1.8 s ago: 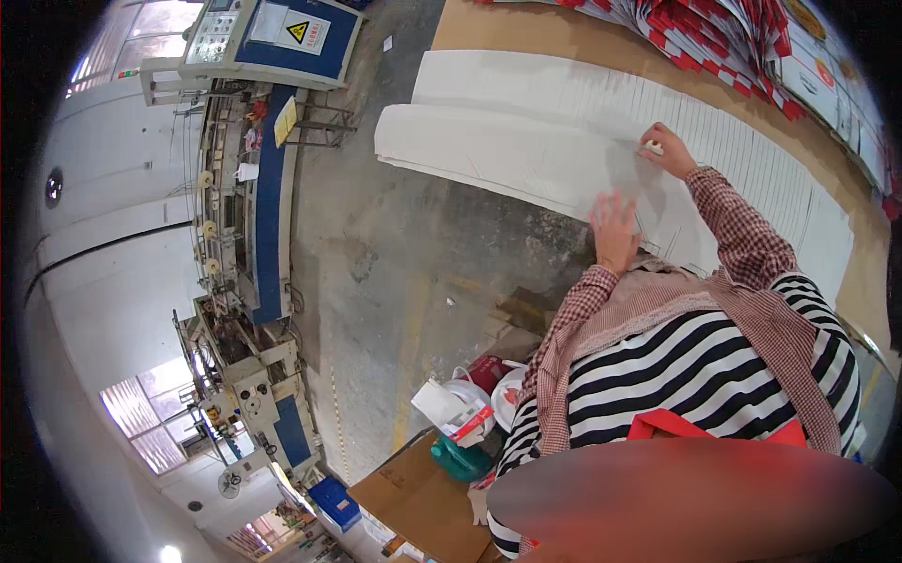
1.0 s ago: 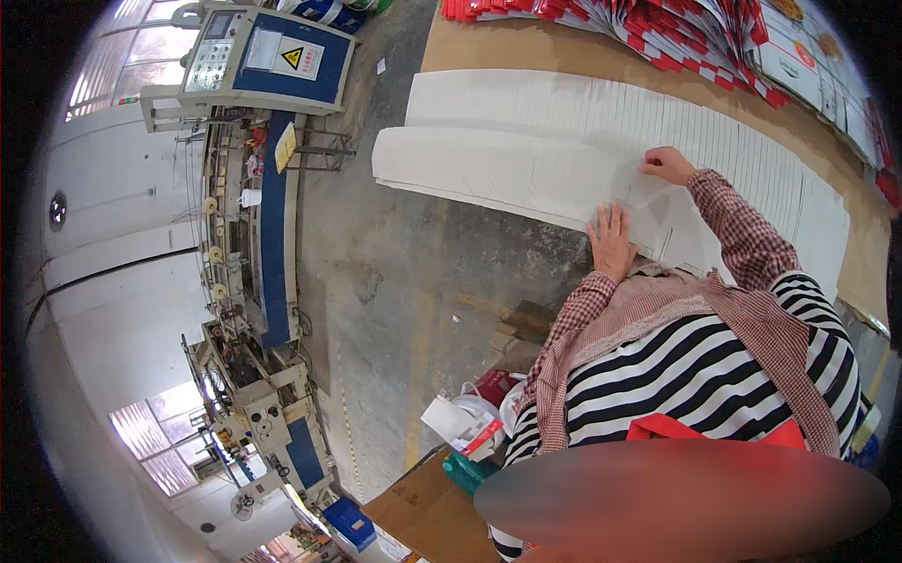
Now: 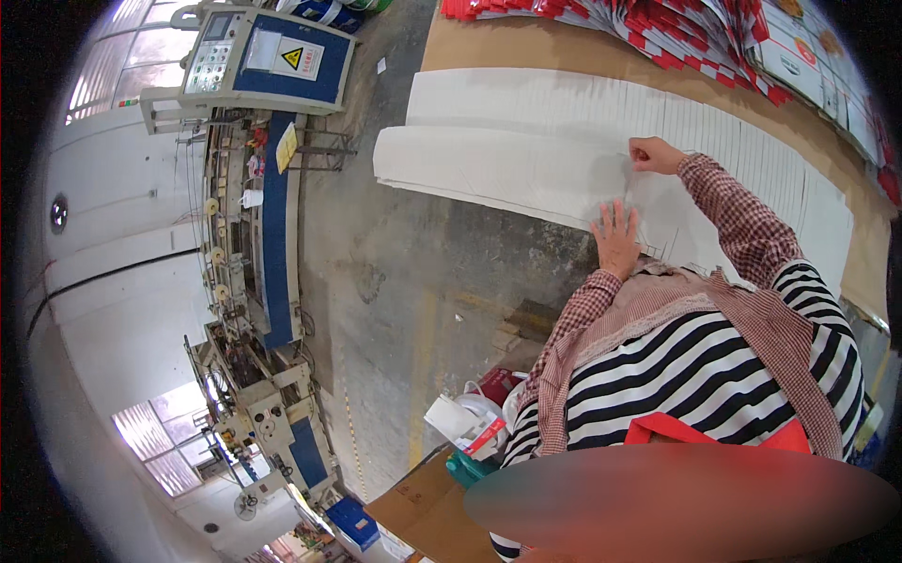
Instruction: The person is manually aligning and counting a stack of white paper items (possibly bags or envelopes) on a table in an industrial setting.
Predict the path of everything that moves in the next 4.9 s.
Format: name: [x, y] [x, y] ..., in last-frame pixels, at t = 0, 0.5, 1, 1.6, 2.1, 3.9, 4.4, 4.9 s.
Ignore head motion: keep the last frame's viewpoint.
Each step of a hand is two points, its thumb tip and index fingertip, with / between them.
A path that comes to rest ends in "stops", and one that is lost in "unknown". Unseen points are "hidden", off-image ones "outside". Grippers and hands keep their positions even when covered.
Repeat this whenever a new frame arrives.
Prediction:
fanned stack of white die-cut paper sheets: [630, 169] [633, 171] [618, 168] [683, 173] [723, 200] [696, 192] [660, 166] [657, 174]
left hand: [640, 247]/[632, 209] [643, 246]/[633, 207] [642, 248]/[631, 210] [669, 206]/[672, 169] [756, 129]/[760, 115] [732, 118]/[737, 107] [644, 158]/[649, 157] [618, 150]/[623, 147]
right hand: [637, 171]/[635, 164] [645, 164]/[656, 165] [640, 166]/[650, 165] [751, 278]/[745, 273] [773, 322]/[763, 291] [759, 345]/[745, 319] [719, 294]/[707, 254] [688, 285]/[675, 246]

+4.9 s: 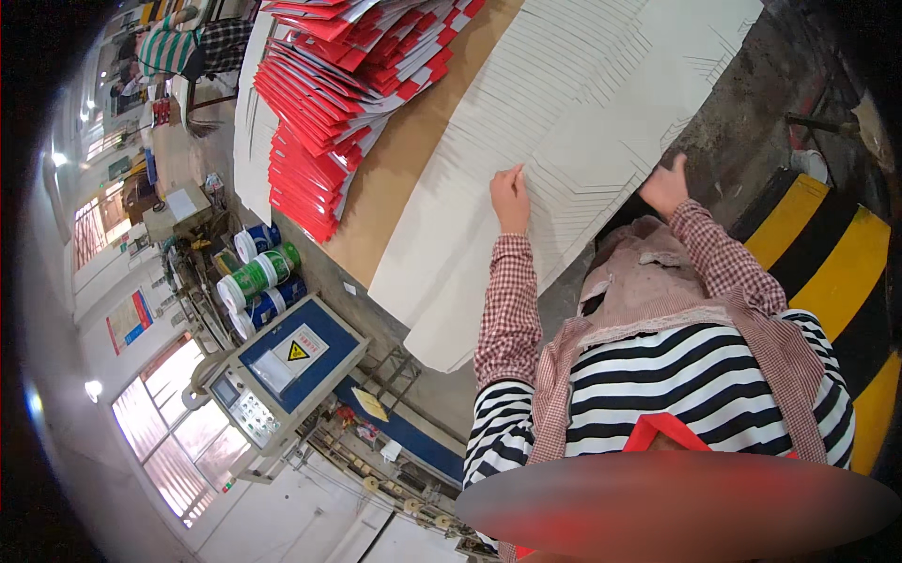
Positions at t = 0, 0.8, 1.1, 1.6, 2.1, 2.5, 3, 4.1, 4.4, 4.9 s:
fanned stack of white die-cut paper sheets: [557, 141] [517, 193] [504, 215] [494, 224] [489, 217] [492, 218] [495, 217] [493, 215] stops
left hand: [518, 173]/[517, 165] [476, 228]/[477, 218] [472, 247]/[474, 237] [458, 275]/[455, 265] [506, 237]/[502, 216] [511, 232]/[506, 211] [509, 231]/[505, 211] [514, 234]/[509, 212] stops
right hand: [681, 159]/[637, 150] [621, 200]/[637, 171] [605, 212]/[622, 190] [623, 238]/[601, 236] [567, 247]/[560, 245] [580, 231]/[569, 229] [573, 227]/[570, 229] [572, 232]/[569, 227] [576, 223]/[573, 221] [584, 217]/[577, 216]

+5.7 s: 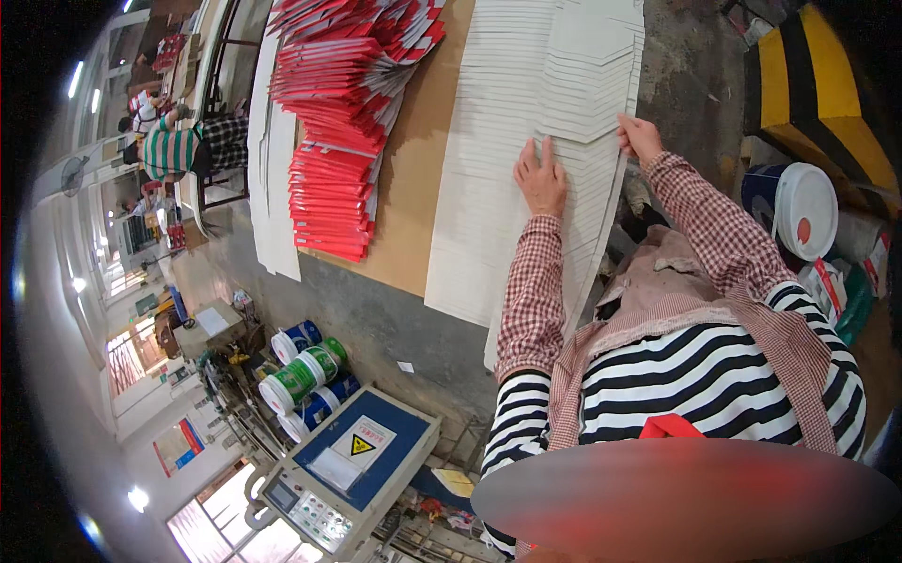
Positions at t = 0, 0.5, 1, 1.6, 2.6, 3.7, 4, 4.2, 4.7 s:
fanned stack of white die-cut paper sheets: [533, 141] [534, 141] [532, 172] [524, 190] [530, 129] [548, 33] [547, 23] [543, 26] outside
left hand: [556, 162]/[544, 138] [528, 162]/[525, 161] [505, 275]/[504, 267] [498, 295]/[493, 285] [519, 232]/[497, 220] [540, 63]/[524, 59] [541, 70]/[536, 71] [527, 73]/[522, 73] outside
right hand: [623, 116]/[623, 133] [656, 105]/[624, 112] [651, 151]/[614, 159] [654, 172]/[638, 185] [654, 139]/[635, 147] [645, 34]/[626, 62] [634, 40]/[625, 68] [634, 39]/[632, 71] outside/[728, 9]

